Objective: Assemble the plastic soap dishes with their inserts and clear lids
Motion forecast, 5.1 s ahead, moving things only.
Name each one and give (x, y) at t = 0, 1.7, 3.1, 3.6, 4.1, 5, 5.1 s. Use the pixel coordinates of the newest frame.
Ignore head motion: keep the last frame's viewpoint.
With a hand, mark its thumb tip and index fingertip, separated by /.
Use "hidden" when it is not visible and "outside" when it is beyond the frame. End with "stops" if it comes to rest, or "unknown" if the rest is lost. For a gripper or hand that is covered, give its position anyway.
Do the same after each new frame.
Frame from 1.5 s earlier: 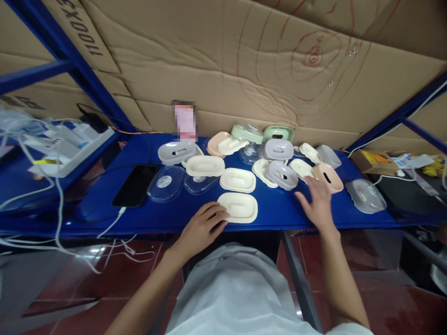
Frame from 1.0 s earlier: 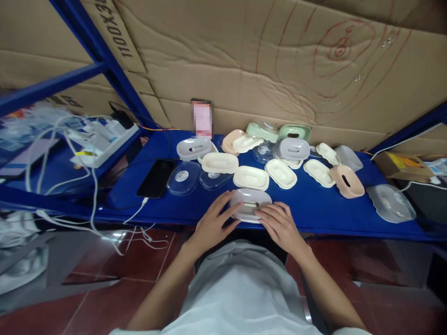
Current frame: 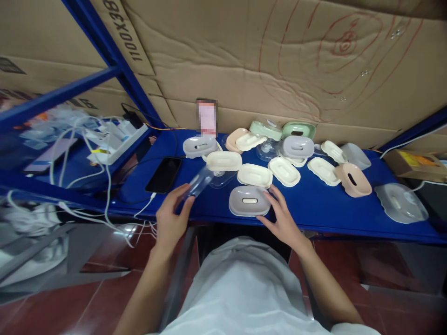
gray soap dish: (249, 201) (246, 204) (366, 196) stops
peach soap dish: (353, 180) hidden (290, 186) (265, 190) (250, 194) stops
cream soap dish insert: (255, 176) (255, 176) (255, 176) (248, 195) (250, 195) hidden hidden
clear lid with sticker: (198, 183) (247, 199) (367, 193) stops
clear lid with sticker: (222, 178) (222, 178) (222, 178) (222, 178) (214, 181) (249, 194) (249, 194)
left hand: (193, 197)/(192, 187) (242, 219)/(241, 199) (222, 194)/(224, 185) (243, 207)/(252, 202) (221, 189)/(213, 173) (245, 210)/(247, 188) (245, 210)/(247, 188)

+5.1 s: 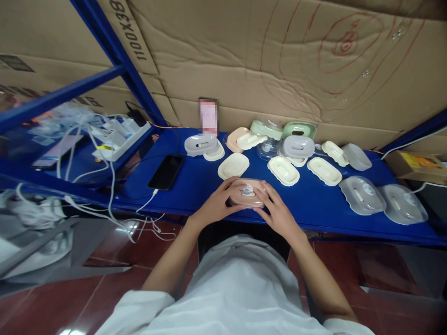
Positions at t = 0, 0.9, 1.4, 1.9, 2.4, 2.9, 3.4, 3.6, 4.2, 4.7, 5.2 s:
gray soap dish: (201, 144) (206, 152) (231, 189) (236, 195) (261, 181) (263, 186) (262, 189) (258, 190) (254, 191) (255, 197) (254, 197)
peach soap dish: (247, 194) (255, 199) (338, 199) (341, 200) stops
cream soap dish insert: (283, 170) (283, 170) (283, 170) (278, 174) (265, 191) (265, 186) (264, 189) (258, 190) (251, 190) hidden hidden
clear lid with sticker: (247, 191) (256, 195) (340, 196) stops
clear lid with sticker: (268, 149) (268, 149) (268, 149) (268, 149) (268, 149) (268, 149) (267, 149) (269, 148) (265, 168) (255, 193) (255, 194)
left hand: (244, 207)/(247, 186) (200, 164)/(201, 159) (219, 203)/(224, 200) (227, 210)/(232, 204) (256, 195)/(259, 190) (250, 197)/(257, 191) (249, 202)/(252, 193) (248, 206)/(249, 197) (245, 204)/(244, 198) (247, 208)/(248, 182) (247, 206)/(251, 189)
right hand: (257, 209)/(254, 188) (263, 213)/(264, 192) (328, 211)/(357, 202) (278, 193)/(277, 184) (270, 205)/(272, 184) (272, 204)/(268, 195) (264, 162)/(265, 150) (266, 156)/(260, 151) (282, 170)/(274, 161) (266, 212)/(261, 199) (264, 215)/(260, 198)

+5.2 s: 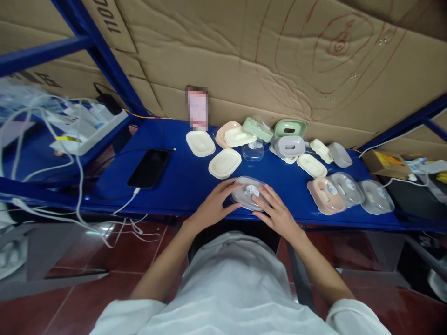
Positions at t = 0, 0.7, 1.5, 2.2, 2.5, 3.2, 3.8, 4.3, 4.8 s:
gray soap dish: (250, 195) (299, 180) (295, 181) stops
gray soap dish: (290, 146) (290, 146) (286, 140) (237, 181) (232, 183) (234, 184) (224, 194) (232, 194) (224, 192)
cream soap dish insert: (225, 163) (227, 172) (238, 186) (235, 191) (231, 191) (234, 185) (224, 195) hidden hidden
clear lid with sticker: (251, 192) (299, 177) (295, 178) stops
clear lid with sticker: (253, 151) (253, 151) (253, 151) (253, 151) (253, 151) (242, 153) (248, 175) (231, 191) (224, 189)
left hand: (240, 204)/(244, 186) (226, 191)/(226, 179) (230, 199)/(232, 193) (229, 197)/(230, 184) (229, 197)/(228, 186) (229, 199)/(226, 189) (216, 209)/(216, 192) (226, 209)/(221, 175) (217, 206)/(214, 180)
right hand: (257, 212)/(254, 196) (290, 191)/(304, 176) (276, 152)/(280, 145) (238, 194)/(232, 182) (238, 186)/(231, 175) (248, 154)/(260, 147) (248, 182)/(250, 168) (242, 205)/(234, 186) (246, 199)/(242, 178)

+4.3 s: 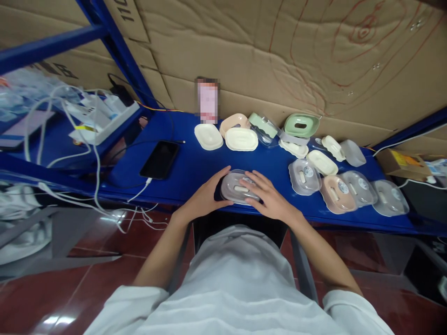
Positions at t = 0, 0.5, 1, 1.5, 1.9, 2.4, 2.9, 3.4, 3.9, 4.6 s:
gray soap dish: (305, 177) (305, 177) (265, 178) (217, 175) (213, 175) stops
gray soap dish: (240, 188) (232, 186) (189, 167) (182, 165) stops
peach soap dish: (337, 194) (337, 194) (337, 194) (328, 191) (256, 179) (242, 177) (242, 169) stops
peach soap dish: (233, 125) (233, 125) (233, 125) (233, 125) (233, 125) (233, 125) (233, 125) (232, 119) (278, 192) (273, 197)
cream soap dish insert: (242, 140) (242, 140) (242, 140) (242, 140) (242, 140) (253, 153) (278, 189) (270, 200) (265, 202) (271, 197)
clear lid with sticker: (339, 191) (339, 191) (339, 191) (331, 189) (256, 175) (242, 173) (243, 165) stops
clear lid with sticker: (306, 174) (306, 174) (266, 175) (217, 172) (213, 171) stops
clear lid with sticker: (240, 185) (232, 183) (190, 163) (182, 162) stops
left hand: (234, 202)/(230, 169) (225, 199)/(222, 173) (207, 184)/(198, 168) (227, 195)/(229, 186) (253, 213)/(262, 200) (241, 201)/(249, 198) (261, 206)/(274, 199) (256, 214)/(266, 210) (258, 209)/(267, 198) (259, 210)/(264, 203)
right hand: (250, 199)/(242, 180) (255, 193)/(251, 173) (260, 197)/(272, 174) (311, 198)/(328, 184) (269, 186)/(264, 166) (259, 165)/(255, 163) (275, 165)/(264, 156) (240, 130)/(237, 130) (277, 208)/(271, 194) (261, 145)/(261, 134)

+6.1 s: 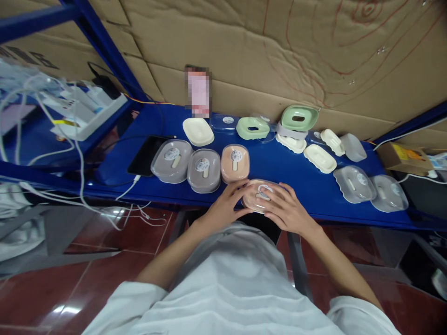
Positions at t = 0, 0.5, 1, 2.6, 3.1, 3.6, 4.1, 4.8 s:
peach soap dish: (261, 196) (264, 198) (271, 192) (165, 152) (174, 155) (174, 148) (175, 141) (175, 141)
green soap dish: (253, 128) (253, 128) (253, 128) (253, 128) (253, 128) (253, 128) (253, 128) (270, 127)
cream soap dish insert: (198, 131) (198, 131) (198, 131) (198, 131) (198, 131) (194, 124) (271, 167) (271, 167)
clear lid with sticker: (262, 193) (265, 194) (271, 189) (161, 150) (171, 151) (172, 144) (173, 137) (173, 137)
left hand: (251, 209)/(255, 187) (253, 211)/(258, 189) (259, 203)/(266, 181) (181, 172)/(142, 151) (191, 173)/(150, 150) unknown
right hand: (265, 213)/(254, 202) (263, 216)/(254, 203) (269, 208)/(260, 195) (240, 195)/(237, 173) (218, 169)/(213, 154) (208, 135)/(206, 136) (286, 180)/(278, 176) (275, 135)/(276, 133)

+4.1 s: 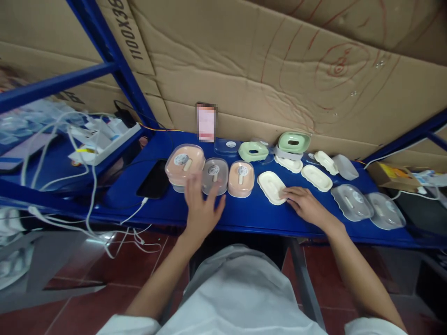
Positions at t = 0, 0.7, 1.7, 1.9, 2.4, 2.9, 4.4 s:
green soap dish: (254, 151) (270, 152) (291, 188) (291, 188) (300, 189) (253, 209) (251, 210)
cream soap dish insert: (272, 187) (273, 187) (254, 211) (253, 210) (255, 211) (252, 211) hidden
clear lid with sticker: hidden (256, 149) (263, 152) (268, 158) (270, 172) (270, 172) (252, 206)
left hand: (223, 195)/(216, 174) (252, 207)/(259, 192) (241, 226)/(247, 222) (241, 226)/(246, 222) (242, 225)/(248, 220) (242, 226)/(249, 214) (239, 224)/(241, 203)
right hand: (288, 199)/(279, 195) (276, 159)/(276, 157) (259, 164)/(260, 165) (275, 157)/(271, 161) (296, 202)/(295, 191) (260, 227)/(247, 216) (271, 181)/(263, 167)

